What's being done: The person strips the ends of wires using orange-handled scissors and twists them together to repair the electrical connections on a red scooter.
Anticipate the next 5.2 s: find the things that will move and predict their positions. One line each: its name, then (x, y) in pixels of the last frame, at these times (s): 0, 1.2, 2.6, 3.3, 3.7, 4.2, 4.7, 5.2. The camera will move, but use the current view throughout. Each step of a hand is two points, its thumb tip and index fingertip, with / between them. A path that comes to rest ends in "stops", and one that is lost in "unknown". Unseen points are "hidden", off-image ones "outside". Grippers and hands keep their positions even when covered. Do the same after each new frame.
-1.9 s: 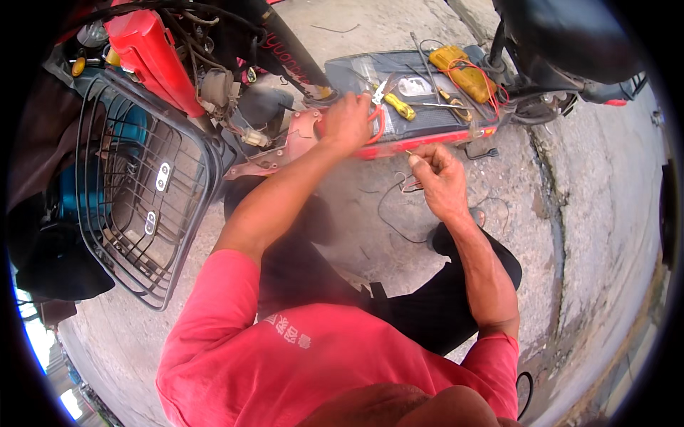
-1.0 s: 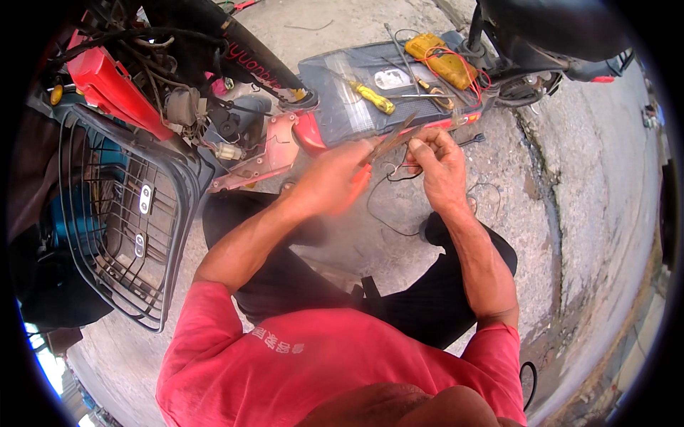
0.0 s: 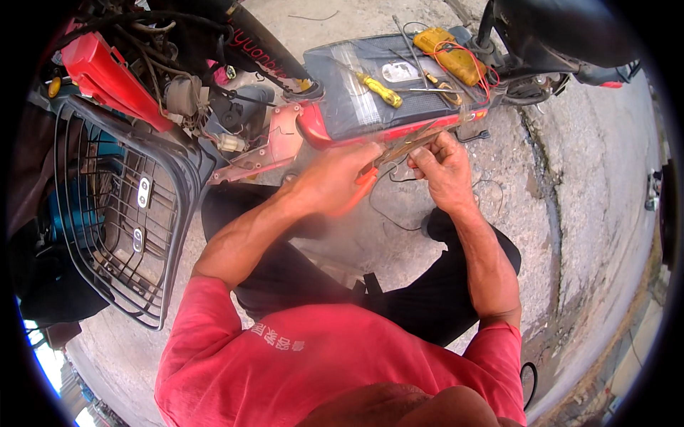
black cable with colored wire ends: (408, 179) (408, 183) (409, 189) (408, 176) (409, 181) (413, 193) (410, 184) (410, 185)
left hand: (370, 176)/(379, 159) (368, 173)/(375, 153) (366, 173)/(373, 154) (365, 171)/(388, 135) (365, 176)/(369, 160) (366, 174)/(369, 156) (367, 174)/(374, 152) (367, 173)/(378, 147)

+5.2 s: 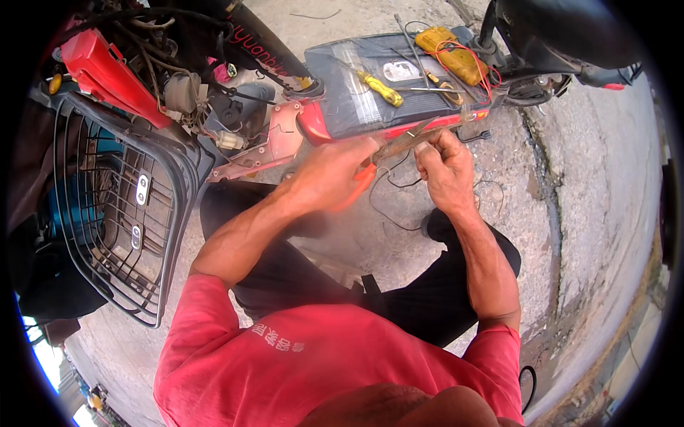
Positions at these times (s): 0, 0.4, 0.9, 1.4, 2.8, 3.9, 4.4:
orange-handled scissors: (375, 158) (368, 142) (351, 98) (358, 94) (353, 92) stops
black cable with colored wire ends: (410, 185) (419, 187) (420, 187) (420, 191) (411, 190) (427, 174) (453, 165)
left hand: (367, 172)/(379, 146) (372, 159)/(370, 125) (359, 106)/(343, 84) (359, 111)/(355, 87) (376, 143)/(379, 140) (401, 204)/(406, 192) (359, 163)/(361, 152)
right hand: (421, 145)/(418, 151) (424, 134)/(420, 139) (422, 139)/(419, 140) (418, 147)/(416, 149) (414, 146)/(413, 149) (476, 118)/(468, 118) (528, 123)/(533, 118)

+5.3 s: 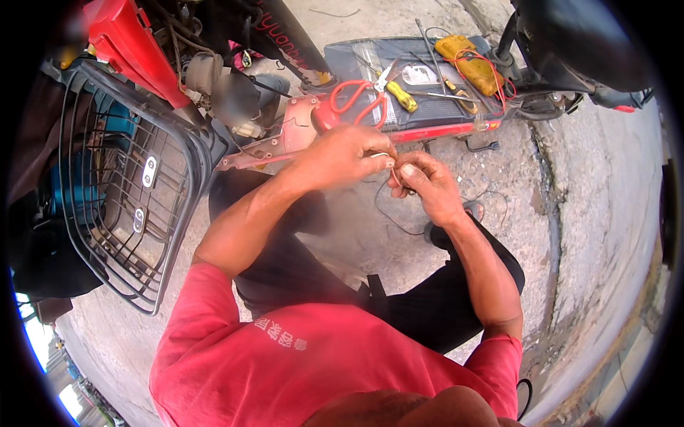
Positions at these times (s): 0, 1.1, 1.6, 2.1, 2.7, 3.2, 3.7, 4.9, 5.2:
orange-handled scissors: (371, 92) (371, 92) (371, 92) (371, 92) (377, 94) (392, 148) (395, 157) stops
black cable with colored wire ends: (398, 179) (411, 201) (407, 198) (406, 205) (415, 191) (426, 182) (422, 184) stops
left hand: (387, 160)/(388, 152) (395, 148)/(398, 146) (400, 150)/(401, 151) (399, 146)/(399, 144) (372, 109)/(368, 77) (391, 174)/(400, 141) (383, 174)/(416, 134) (385, 173)/(384, 164) (378, 177)/(386, 159)
right hand: (404, 163)/(394, 167) (415, 159)/(413, 153) (425, 153)/(427, 151) (413, 160)/(413, 164) (427, 145)/(426, 149) (444, 136)/(439, 138) (434, 145)/(428, 146) (437, 150)/(432, 148) (436, 150)/(433, 151)

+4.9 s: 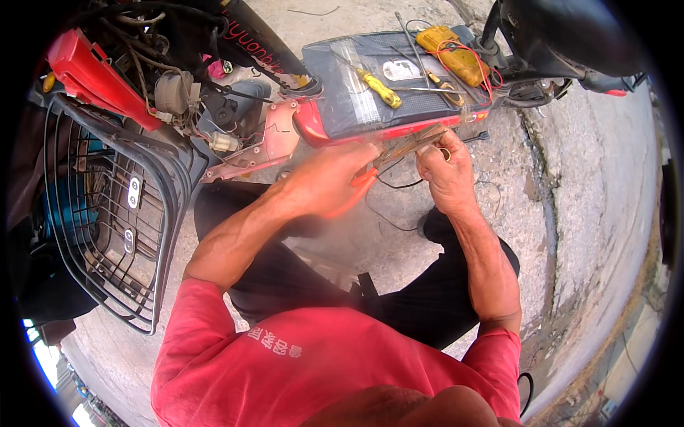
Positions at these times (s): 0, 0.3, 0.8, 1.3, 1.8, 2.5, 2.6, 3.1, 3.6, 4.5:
orange-handled scissors: (375, 163) (374, 162) (374, 163) (375, 162) (375, 161) (342, 91) (343, 89) (345, 86) (342, 85) (337, 89)
left hand: (370, 175)/(368, 166) (363, 180)/(370, 160) (365, 176)/(377, 154) (367, 175)/(377, 150) (365, 173)/(377, 145) (357, 105)/(331, 86) (356, 102)/(330, 83) (352, 107)/(336, 76) (346, 106)/(335, 87) (387, 153)/(389, 146)
right hand: (422, 148)/(417, 145) (421, 148)/(418, 149) (423, 144)/(417, 150) (425, 148)/(417, 143) (424, 145)/(418, 143) (420, 138)/(418, 141) (419, 139)/(417, 142) (416, 145)/(414, 148) (416, 146)/(413, 148) (400, 156)/(401, 158)

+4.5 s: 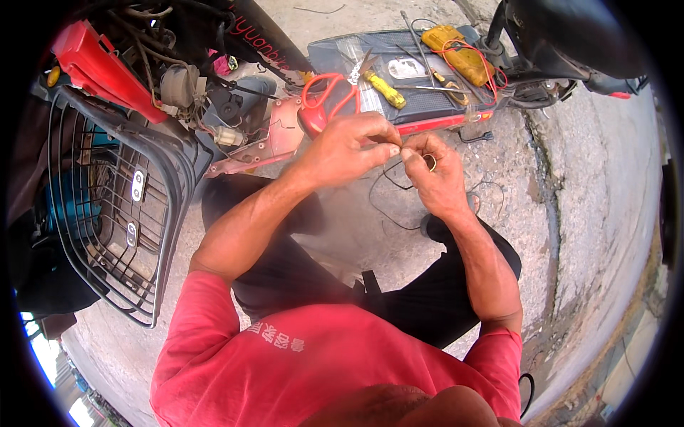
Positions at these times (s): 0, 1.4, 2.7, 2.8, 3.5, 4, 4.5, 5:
left hand: (391, 150)/(394, 143) (348, 100)/(363, 105) (380, 145)/(382, 138) (378, 142)/(380, 136) (383, 157)/(383, 145) (384, 149)/(385, 143) (345, 106)/(350, 86) (342, 97)/(337, 72)
right hand: (404, 154)/(406, 156) (415, 153)/(418, 156) (406, 155)/(401, 148) (407, 153)/(402, 144) (406, 148)/(398, 146) (398, 157)/(394, 155) (410, 149)/(407, 148) (427, 146)/(422, 143)

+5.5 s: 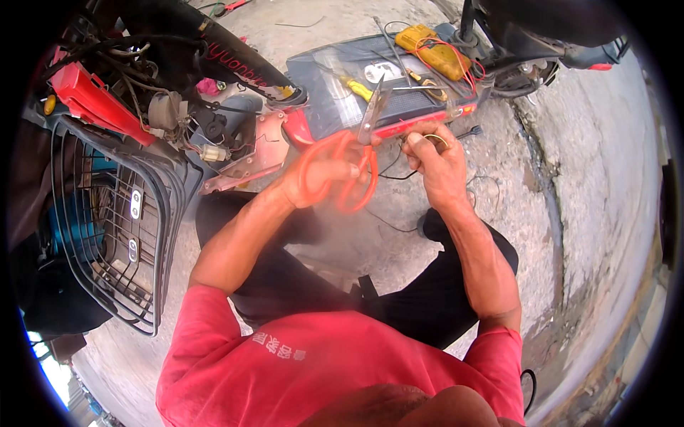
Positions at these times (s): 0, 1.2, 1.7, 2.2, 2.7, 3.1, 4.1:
orange-handled scissors: (358, 147) (363, 164) (366, 167) (366, 168) (365, 167) (361, 164) (360, 164)
left hand: (357, 173)/(376, 145) (355, 188)/(377, 144) (354, 192)/(373, 154) (364, 183)/(369, 162) (360, 183)/(368, 151) (359, 180)/(365, 152) (355, 180)/(366, 151)
right hand: (412, 137)/(408, 134) (409, 141)/(409, 142) (410, 141)/(412, 142) (413, 143)/(418, 147) (413, 143)/(418, 145) (409, 138)/(408, 135) (412, 143)/(411, 141)

